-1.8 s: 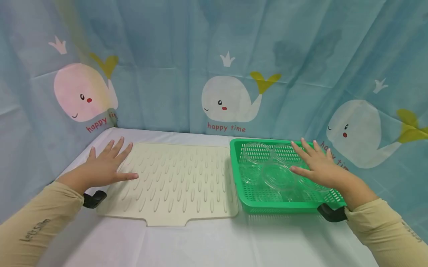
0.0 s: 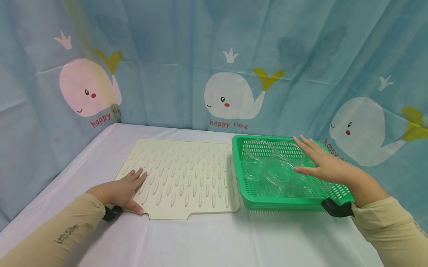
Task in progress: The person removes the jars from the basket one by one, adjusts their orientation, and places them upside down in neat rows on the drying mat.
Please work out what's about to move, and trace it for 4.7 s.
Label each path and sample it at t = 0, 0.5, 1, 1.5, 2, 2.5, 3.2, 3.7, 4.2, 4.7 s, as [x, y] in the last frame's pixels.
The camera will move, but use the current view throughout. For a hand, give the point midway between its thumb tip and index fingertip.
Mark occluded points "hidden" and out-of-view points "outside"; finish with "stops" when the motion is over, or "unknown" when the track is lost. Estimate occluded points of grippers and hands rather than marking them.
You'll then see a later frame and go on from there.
clear plastic jar: [279, 180] [279, 180] [279, 180] [271, 180] [265, 180] [262, 180] [262, 179] [262, 175] [260, 154] [218, 151]
left hand: [139, 194] [139, 194] [137, 195] [138, 195] [138, 195] [138, 195] [138, 193] [139, 191] [147, 176] [172, 161]
right hand: [292, 154] [286, 160] [285, 170] [278, 173] [271, 174] [265, 176] [264, 173] [264, 171] [262, 151] [216, 148]

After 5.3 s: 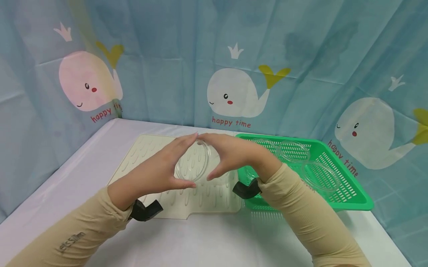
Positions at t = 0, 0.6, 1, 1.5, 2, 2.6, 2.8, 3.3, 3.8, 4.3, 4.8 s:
clear plastic jar: [200, 160] [202, 154] [205, 148] [206, 145] [209, 146] [210, 149] [211, 149] [211, 145] [210, 141] [194, 125] [166, 121]
left hand: [192, 161] [187, 156] [178, 149] [176, 145] [182, 151] [185, 163] [172, 155] [135, 152] [131, 169] stops
right hand: [195, 160] [204, 145] [227, 139] [224, 146] [226, 140] [218, 140] [217, 140] [218, 136] [215, 131] [194, 117] [165, 112]

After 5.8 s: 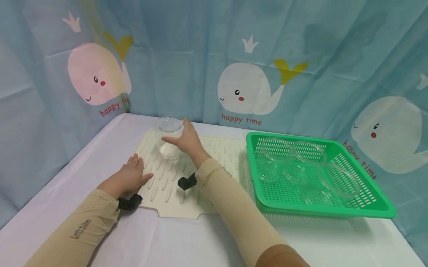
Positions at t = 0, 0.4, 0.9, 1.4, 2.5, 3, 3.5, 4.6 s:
clear plastic jar: [272, 159] [272, 159] [272, 159] [272, 159] [272, 159] [276, 163] [276, 166] [276, 174]
right hand: [168, 127] [169, 127] [172, 107] [205, 95] [275, 137] [281, 149] [281, 151] [279, 167]

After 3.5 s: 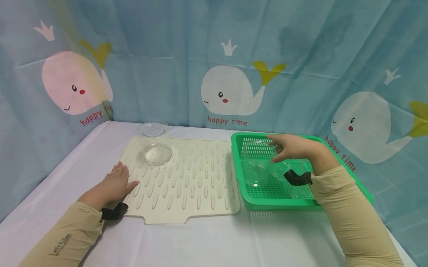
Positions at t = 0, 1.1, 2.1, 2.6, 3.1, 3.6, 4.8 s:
clear plastic jar: [257, 164] [258, 172] [261, 168] [255, 150] [226, 146] [213, 152] [212, 141]
left hand: [125, 177] [124, 177] [127, 176] [147, 170] [185, 155] [206, 156] [181, 141]
right hand: [264, 149] [263, 165] [259, 160] [251, 145] [223, 143] [209, 153] [234, 138]

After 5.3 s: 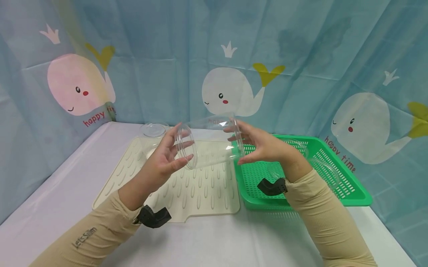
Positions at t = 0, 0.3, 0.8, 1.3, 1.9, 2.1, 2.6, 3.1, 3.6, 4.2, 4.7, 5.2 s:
clear plastic jar: [209, 142] [211, 141] [212, 145] [217, 142] [220, 136] [220, 133] [214, 130] [204, 128] [199, 137] [200, 145] stops
left hand: [182, 140] [185, 146] [185, 154] [150, 142] [136, 153] [137, 162] [140, 173] unknown
right hand: [229, 141] [229, 133] [223, 133] [224, 131] [227, 124] [224, 122] [216, 118] [204, 117] [198, 124] [198, 133] [198, 134] [201, 125]

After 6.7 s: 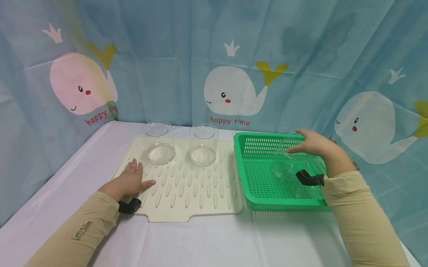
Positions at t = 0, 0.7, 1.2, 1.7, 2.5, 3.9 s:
clear plastic jar: [288, 161] [278, 161] [270, 159] [260, 161] [258, 158] [260, 152]
right hand: [287, 140] [279, 147] [274, 149] [268, 148] [262, 153] [257, 146]

